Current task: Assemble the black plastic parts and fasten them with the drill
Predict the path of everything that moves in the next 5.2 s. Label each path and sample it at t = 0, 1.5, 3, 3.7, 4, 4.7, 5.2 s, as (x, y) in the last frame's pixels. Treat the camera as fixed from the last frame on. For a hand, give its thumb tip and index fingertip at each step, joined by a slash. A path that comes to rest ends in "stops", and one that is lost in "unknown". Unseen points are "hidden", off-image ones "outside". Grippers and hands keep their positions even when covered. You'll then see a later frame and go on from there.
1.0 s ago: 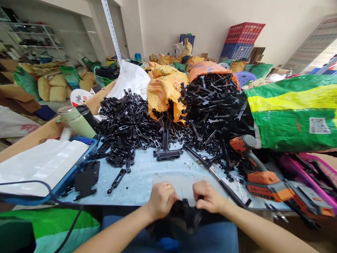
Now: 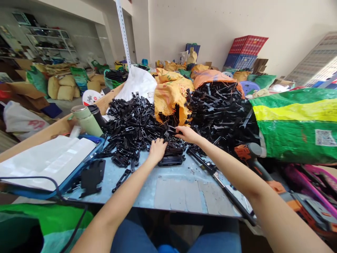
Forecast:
black plastic channel body: (172, 131) (183, 192) (190, 177) (184, 188) (178, 185) (169, 190) (182, 188)
black plastic slotted link: hidden (171, 198) (183, 180) (174, 197) (170, 204) (172, 201) (174, 200)
black plastic forked arm: hidden hidden hidden (195, 155) (198, 185) (193, 195) (208, 198)
left hand: (166, 148)/(169, 145) (180, 201)/(179, 203) (183, 183)/(185, 172) (180, 189)/(188, 179) (176, 188)/(181, 182) (188, 203)/(183, 190) (198, 152)/(200, 155)
right hand: (176, 136)/(177, 134) (181, 192)/(180, 188) (193, 187)/(190, 171) (195, 163)/(197, 158) (198, 189)/(200, 184) (194, 198)/(198, 194) (206, 182)/(206, 179)

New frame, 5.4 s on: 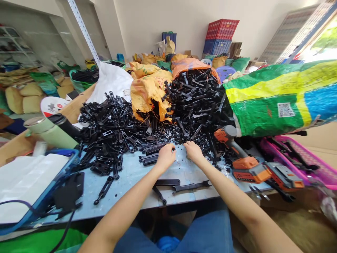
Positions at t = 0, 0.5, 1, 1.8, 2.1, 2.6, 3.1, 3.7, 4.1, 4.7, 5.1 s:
black plastic channel body: (167, 182) (167, 182) (164, 181) (165, 183) (173, 185) (162, 184) (162, 185) (161, 185) (174, 187) (164, 179) (156, 163)
black plastic forked arm: (191, 186) (191, 186) (181, 188) (186, 188) (190, 188) (191, 185) (192, 190) (191, 191) (187, 192) hidden hidden
left hand: (175, 151)/(175, 150) (149, 179)/(149, 180) (152, 179)/(150, 173) (152, 178)/(153, 174) (176, 192)/(175, 179) (158, 196)/(158, 200) (158, 190)/(157, 198) (157, 195)/(155, 199) (174, 193)/(167, 185) (168, 194)/(165, 174) (147, 156)/(144, 147)
right hand: (187, 148)/(185, 149) (180, 155)/(179, 155) (180, 178)/(177, 179) (182, 192)/(178, 179) (182, 193)/(177, 180) (155, 196)/(150, 183) (153, 187)/(147, 178) (153, 193)/(147, 184) (189, 194)/(198, 190) (159, 150)/(158, 147) (152, 127)/(156, 125)

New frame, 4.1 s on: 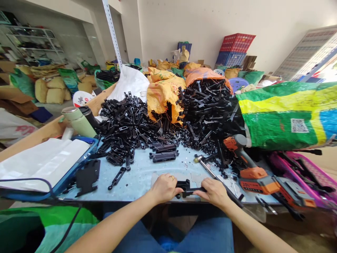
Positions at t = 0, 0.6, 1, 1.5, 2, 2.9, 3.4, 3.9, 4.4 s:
black plastic channel body: (182, 186) (172, 176) (165, 160) stops
black plastic channel body: hidden hidden (167, 124) (181, 156) (181, 175) (175, 180) (170, 178) (167, 179) (167, 179)
black plastic slotted link: hidden hidden hidden (134, 134) (162, 168) (162, 178) (165, 195) (166, 196) (167, 197)
black plastic forked arm: hidden hidden hidden hidden hidden hidden (188, 141) (189, 168) (195, 177)
left hand: (183, 189)/(176, 182) (177, 189)/(175, 171) (159, 152)/(156, 144) (139, 138)/(135, 136) (164, 169)/(165, 165) (165, 177)/(164, 163) (169, 181)/(173, 174) (176, 180)/(178, 175) (177, 180)/(179, 175)
right hand: (197, 192)/(205, 191) (172, 149)/(170, 146) (165, 128)/(168, 126) (179, 170)/(177, 164) (180, 171)/(175, 163) (177, 158)/(174, 149) (190, 145)/(187, 148) (196, 179)/(189, 170) (193, 181)/(198, 182)

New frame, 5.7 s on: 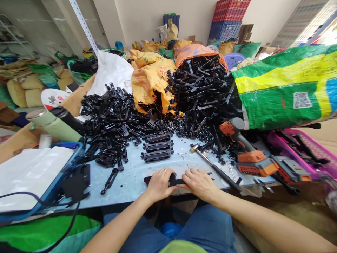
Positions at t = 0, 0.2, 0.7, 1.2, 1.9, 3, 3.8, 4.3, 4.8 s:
black plastic channel body: (160, 179) (160, 178) (166, 175) (166, 175) (166, 175) (175, 177) (173, 194) (159, 165) (156, 165)
black plastic slotted link: (110, 181) (110, 181) (110, 181) (110, 181) (110, 181) (110, 181) (110, 181) (110, 181) (115, 173)
black plastic forked arm: (184, 181) (184, 180) (188, 180) (193, 178) (186, 179) (191, 178) hidden hidden hidden
left hand: (179, 187)/(174, 175) (180, 187)/(174, 177) (166, 126)/(168, 122) (153, 153)/(154, 152) (151, 173)/(154, 169) (180, 188)/(178, 171) (166, 208)/(169, 178) (148, 166)/(145, 156) (119, 174)/(118, 170)
right hand: (181, 185)/(186, 181) (181, 184)/(186, 179) (186, 180)/(191, 176) (180, 136)/(179, 137) (180, 168)/(181, 169) (184, 185)/(179, 172) (164, 163)/(158, 157) (151, 122)/(146, 120) (165, 132)/(160, 136)

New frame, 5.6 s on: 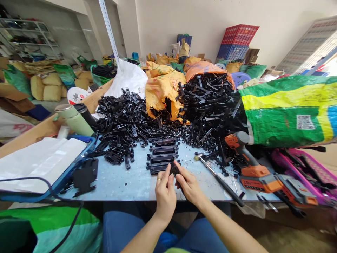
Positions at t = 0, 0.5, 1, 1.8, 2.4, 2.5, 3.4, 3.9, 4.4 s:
black plastic channel body: (175, 171) (166, 170) (174, 183) (168, 181) (166, 185) (169, 183) (176, 179) stops
black plastic slotted link: (170, 174) (162, 175) hidden hidden hidden hidden (170, 188) stops
black plastic forked arm: hidden hidden hidden (192, 192) (190, 187) (193, 186) (199, 186) (194, 187) (193, 187)
left hand: (170, 177)/(170, 165) (165, 176)/(164, 167) (179, 185)/(184, 179) (178, 184)/(181, 179) (186, 196)/(181, 183) (189, 188)/(185, 173) (161, 170)/(161, 170) (165, 176)/(166, 170) (165, 178)/(167, 172)
right hand: (178, 176)/(174, 162) (173, 171)/(169, 160) (200, 128)/(205, 125) (196, 197)/(199, 192) (195, 191)/(198, 186) (196, 190)/(200, 185) (194, 152)/(192, 152) (189, 173)/(191, 175) (190, 178)/(192, 182)

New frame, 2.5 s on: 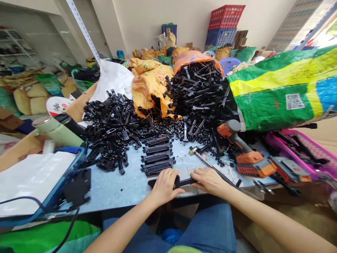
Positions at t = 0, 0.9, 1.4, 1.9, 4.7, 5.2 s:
orange and gray cordless drill: (244, 148) (244, 148) (244, 148) (244, 148) (184, 131) (156, 132)
black plastic channel body: (163, 182) (170, 177) (170, 177) (171, 177) (154, 187) (154, 187)
left hand: (184, 184)/(179, 169) (154, 170)/(154, 170) (158, 176)/(159, 169) (159, 178)/(160, 171) (174, 156)/(164, 144) (175, 157)/(164, 145)
right hand: (191, 185)/(195, 180) (188, 147)/(187, 147) (182, 170)/(185, 170) (183, 174)/(187, 177) (176, 137)/(173, 134) (154, 139)/(156, 138)

